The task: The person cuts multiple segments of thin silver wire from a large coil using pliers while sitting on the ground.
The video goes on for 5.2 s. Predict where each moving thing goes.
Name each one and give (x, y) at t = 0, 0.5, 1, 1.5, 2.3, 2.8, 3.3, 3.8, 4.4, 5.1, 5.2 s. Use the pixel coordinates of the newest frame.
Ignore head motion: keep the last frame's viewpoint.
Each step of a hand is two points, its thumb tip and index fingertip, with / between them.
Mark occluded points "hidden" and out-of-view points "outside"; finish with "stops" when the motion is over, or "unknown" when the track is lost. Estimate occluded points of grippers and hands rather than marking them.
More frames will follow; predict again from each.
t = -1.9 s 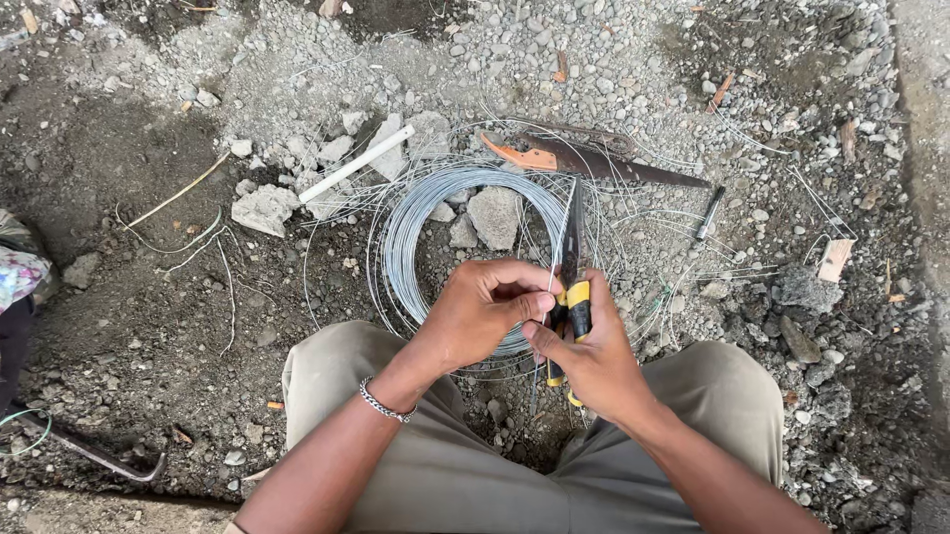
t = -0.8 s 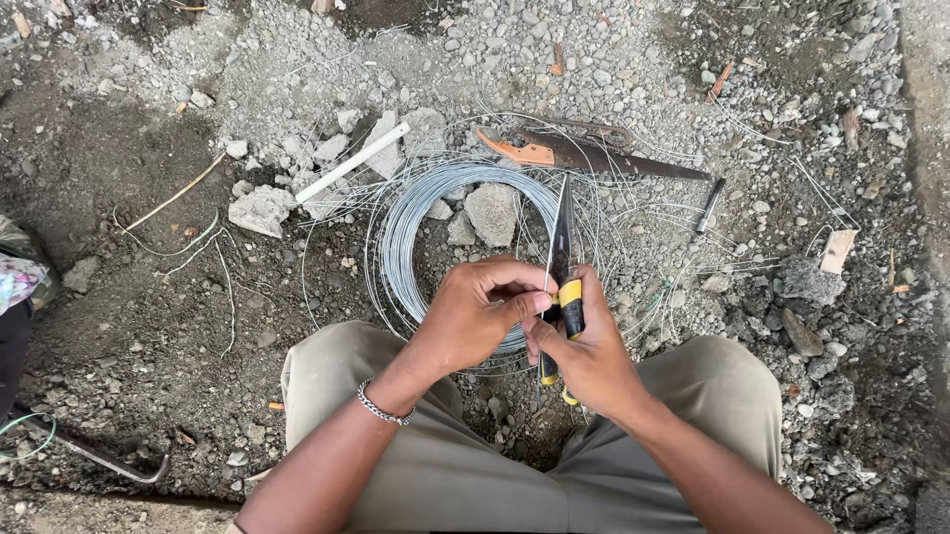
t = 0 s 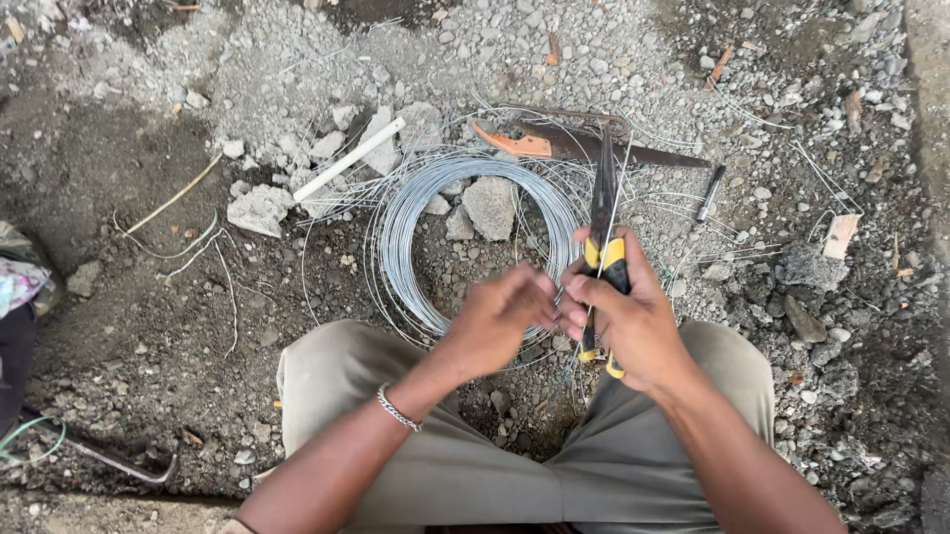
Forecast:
yellow and black long-nose pliers: (603, 245) (653, 198) (657, 214) (646, 232) (554, 264) (618, 230) (671, 228) (549, 266) stops
thin silver wire segment: (603, 264) (615, 305) (595, 276) (517, 312) (403, 259) (541, 271) (529, 190) (537, 193) (544, 215) (544, 220) (546, 226)
left hand: (553, 291)/(557, 295) (577, 336)/(594, 356) (558, 320)/(576, 320) (518, 272)/(519, 263) (288, 151)/(310, 187) (522, 282)/(523, 273) (490, 232)/(498, 240) (503, 230)/(506, 231) (514, 245)/(520, 246) (510, 251)/(511, 248) (516, 256)/(515, 257)
right hand: (574, 286)/(579, 239) (632, 238)/(622, 192) (656, 235)/(632, 210) (613, 285)/(618, 237) (527, 307)/(531, 280) (593, 273)/(600, 224) (631, 267)/(649, 229) (556, 333)/(524, 292) (556, 330)/(534, 305) (550, 304)/(542, 270) (544, 310)/(529, 286)

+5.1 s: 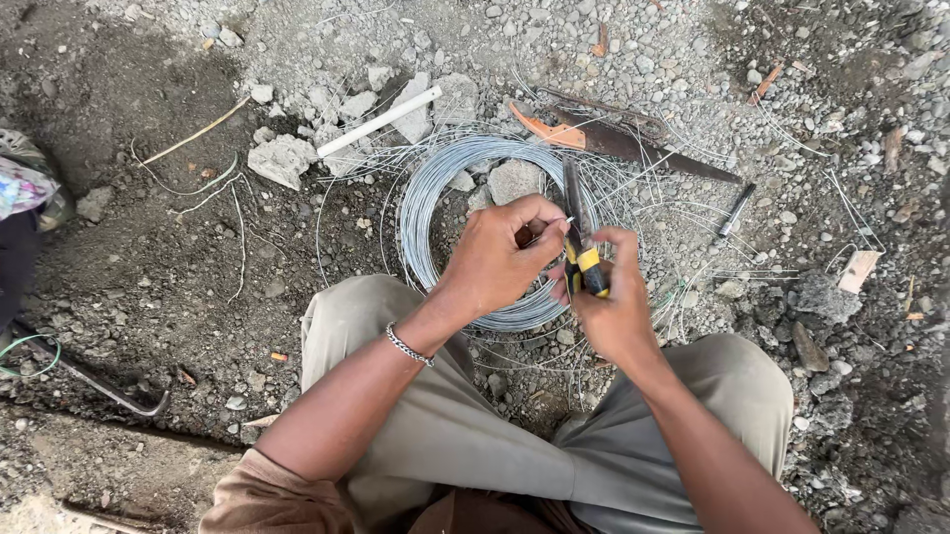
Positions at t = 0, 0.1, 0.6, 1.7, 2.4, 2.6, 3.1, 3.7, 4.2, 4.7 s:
yellow and black long-nose pliers: (582, 254) (578, 255) (579, 256) (575, 266) (592, 239) (582, 247) (630, 245) (581, 265) (581, 268) (735, 210)
thin silver wire segment: (591, 206) (590, 213) (590, 214) (550, 210) hidden hidden hidden hidden hidden hidden
thin silver wire segment: hidden hidden hidden hidden hidden hidden (560, 183) (565, 246) (568, 250) (667, 289)
left hand: (556, 232)/(556, 230) (561, 237)/(559, 239) (560, 239)/(559, 233) (545, 201)/(549, 206) (523, 154)/(498, 93) (598, 224)/(620, 186) (548, 204)/(558, 198) (572, 251)/(568, 238) (576, 254)/(571, 243) (623, 318)/(630, 339)
right hand: (579, 292)/(578, 257) (571, 298)/(561, 272) (559, 282)/(560, 279) (569, 327)/(557, 292) (577, 301)/(590, 280) (570, 316)/(576, 289) (572, 289)/(622, 219) (541, 298)/(562, 262) (545, 299)/(564, 268) (691, 236)/(705, 192)

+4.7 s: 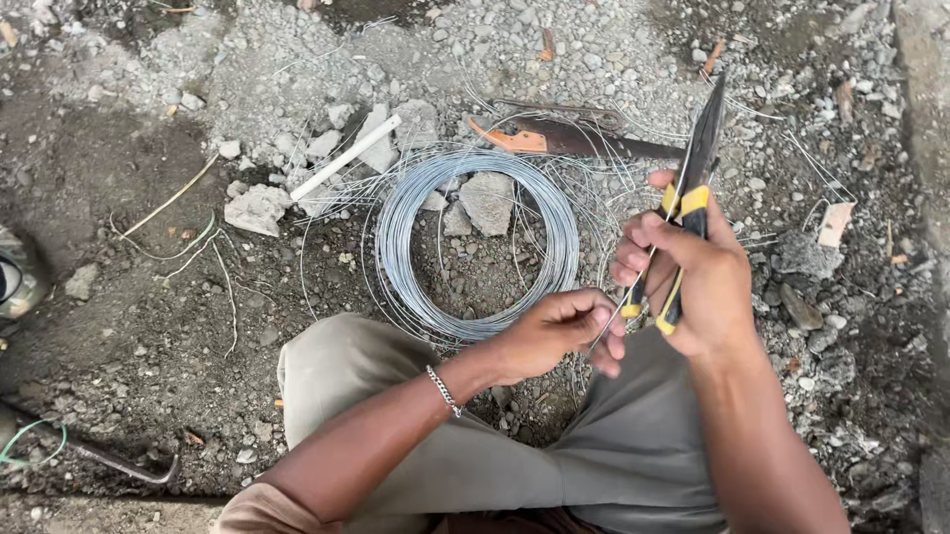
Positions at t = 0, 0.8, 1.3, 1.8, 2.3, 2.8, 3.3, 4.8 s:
yellow and black long-nose pliers: (686, 194) (617, 251) (526, 288) (579, 267) (633, 234) (539, 266) (543, 264) (552, 264)
thin silver wire segment: (638, 279) (501, 255) (399, 262) (479, 276) (513, 185) (524, 178) (546, 194) (550, 189)
left hand: (603, 313)/(613, 332) (477, 209)/(482, 218) (321, 163)/(335, 181) (424, 168)/(386, 154) (497, 235)/(504, 234) (494, 227)/(503, 230) (517, 245)/(512, 259) (508, 240)/(517, 247)
right hand: (649, 225)/(656, 181) (571, 283)/(589, 245) (507, 333)/(501, 287) (543, 296)/(560, 260) (605, 255)/(632, 202) (550, 322)/(538, 300) (554, 316)/(549, 302) (557, 299)/(543, 290)

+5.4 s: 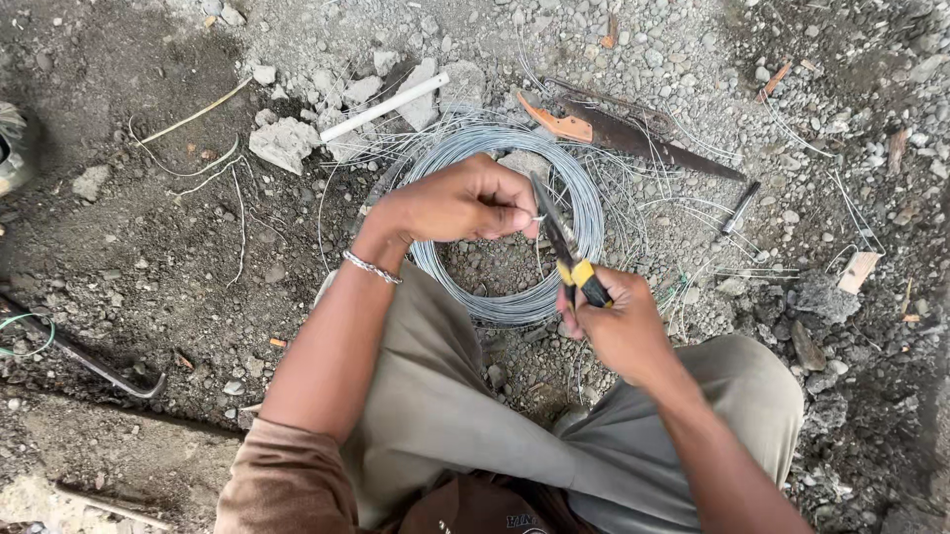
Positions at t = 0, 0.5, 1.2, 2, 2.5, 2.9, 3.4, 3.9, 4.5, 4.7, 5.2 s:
yellow and black long-nose pliers: (573, 268) (650, 224) (625, 246) (701, 211) (612, 274) (589, 301) (585, 308) (586, 307) (579, 307) (561, 310) (562, 307)
thin silver wire segment: hidden hidden hidden (334, 168) (551, 306) (569, 308) (568, 313) (570, 309) (570, 316) (551, 312) (547, 302)
left hand: (534, 234)/(532, 245) (593, 240)/(594, 220) unknown
right hand: (579, 307)/(572, 300) (638, 267)/(630, 262) (622, 302)/(619, 288) (660, 251)/(661, 244) (559, 309)/(596, 252) (547, 331)/(562, 304) (550, 334)/(553, 303) (550, 337)/(559, 301) (549, 337)/(552, 301) (532, 342)/(537, 304) (521, 339)/(533, 309)

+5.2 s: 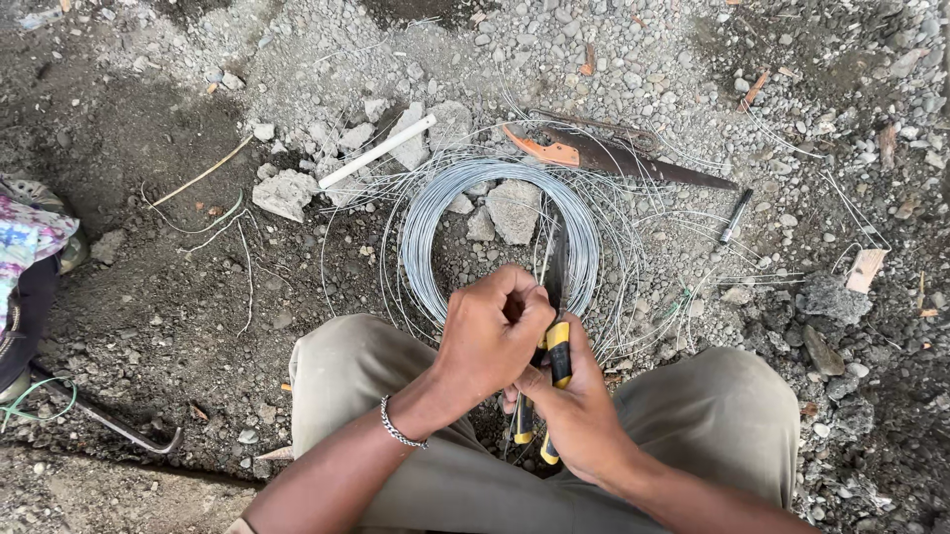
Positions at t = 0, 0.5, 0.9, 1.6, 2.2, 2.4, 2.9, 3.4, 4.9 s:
yellow and black long-nose pliers: (551, 329) (553, 327) (553, 326) (553, 327) (675, 247) (671, 249) (700, 256) (494, 358) (633, 265)
thin silver wire segment: (534, 326) (536, 327) (538, 326) (541, 328) (641, 313) (633, 329) (558, 334) (376, 157) (602, 171)
left hand: (540, 300)/(534, 299) (543, 299)/(534, 304) (545, 301)/(533, 307) (544, 305)/(537, 305) (598, 359)/(607, 380) (594, 366)/(605, 384) (562, 285)/(569, 296) (372, 138)/(380, 162) (523, 232)/(540, 201)
right hand: (512, 366)/(523, 333) (515, 374)/(527, 337) (519, 377)/(526, 327) (523, 375)/(526, 325) (646, 281)/(645, 226) (652, 280)/(641, 228) (678, 255)/(687, 236) (485, 416)/(466, 354) (608, 279)/(623, 234)

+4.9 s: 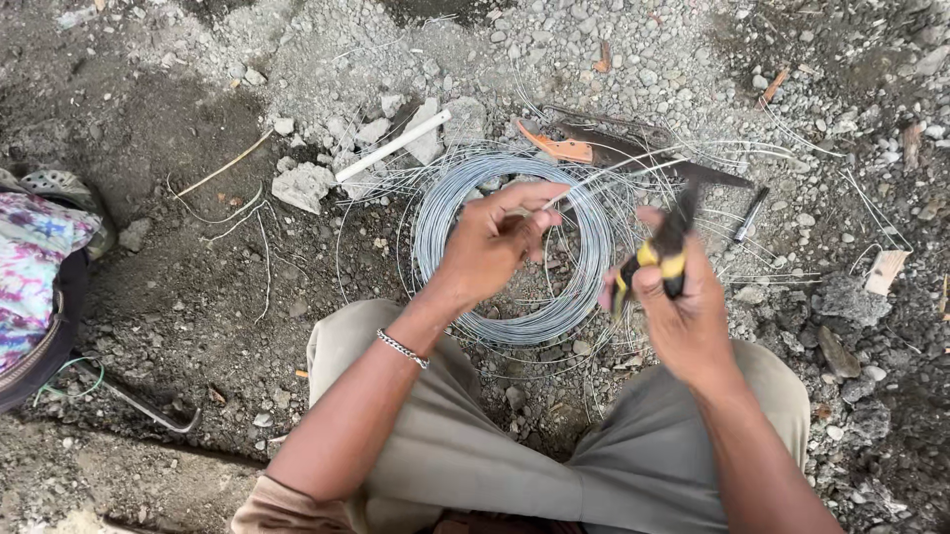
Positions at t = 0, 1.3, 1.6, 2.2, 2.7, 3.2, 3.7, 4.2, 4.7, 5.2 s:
yellow and black long-nose pliers: (661, 255) (559, 272) (565, 270) (564, 271) (572, 271) (583, 273) (571, 272) (579, 269) (580, 282) (707, 206)
thin silver wire segment: (631, 160) (572, 121) (617, 179) (642, 216) (641, 226) (656, 232) (650, 217) (607, 173) (541, 268) (489, 274)
left hand: (549, 220)/(568, 190) (491, 202)/(494, 212) (516, 239)/(521, 250) (523, 258)/(531, 268) (530, 266)/(539, 273) (545, 272)/(554, 281) (535, 265)/(545, 275) (515, 239)/(522, 253) (516, 247)/(525, 247) (497, 218)/(512, 216)
right hand: (634, 269)/(651, 224) (576, 326)/(556, 294) (582, 320)/(566, 283) (584, 319)/(574, 280) (594, 305)/(583, 273) (600, 290)/(610, 246) (592, 293)/(599, 260) (586, 309)/(565, 272) (590, 315)/(590, 300) (688, 266)/(687, 246)

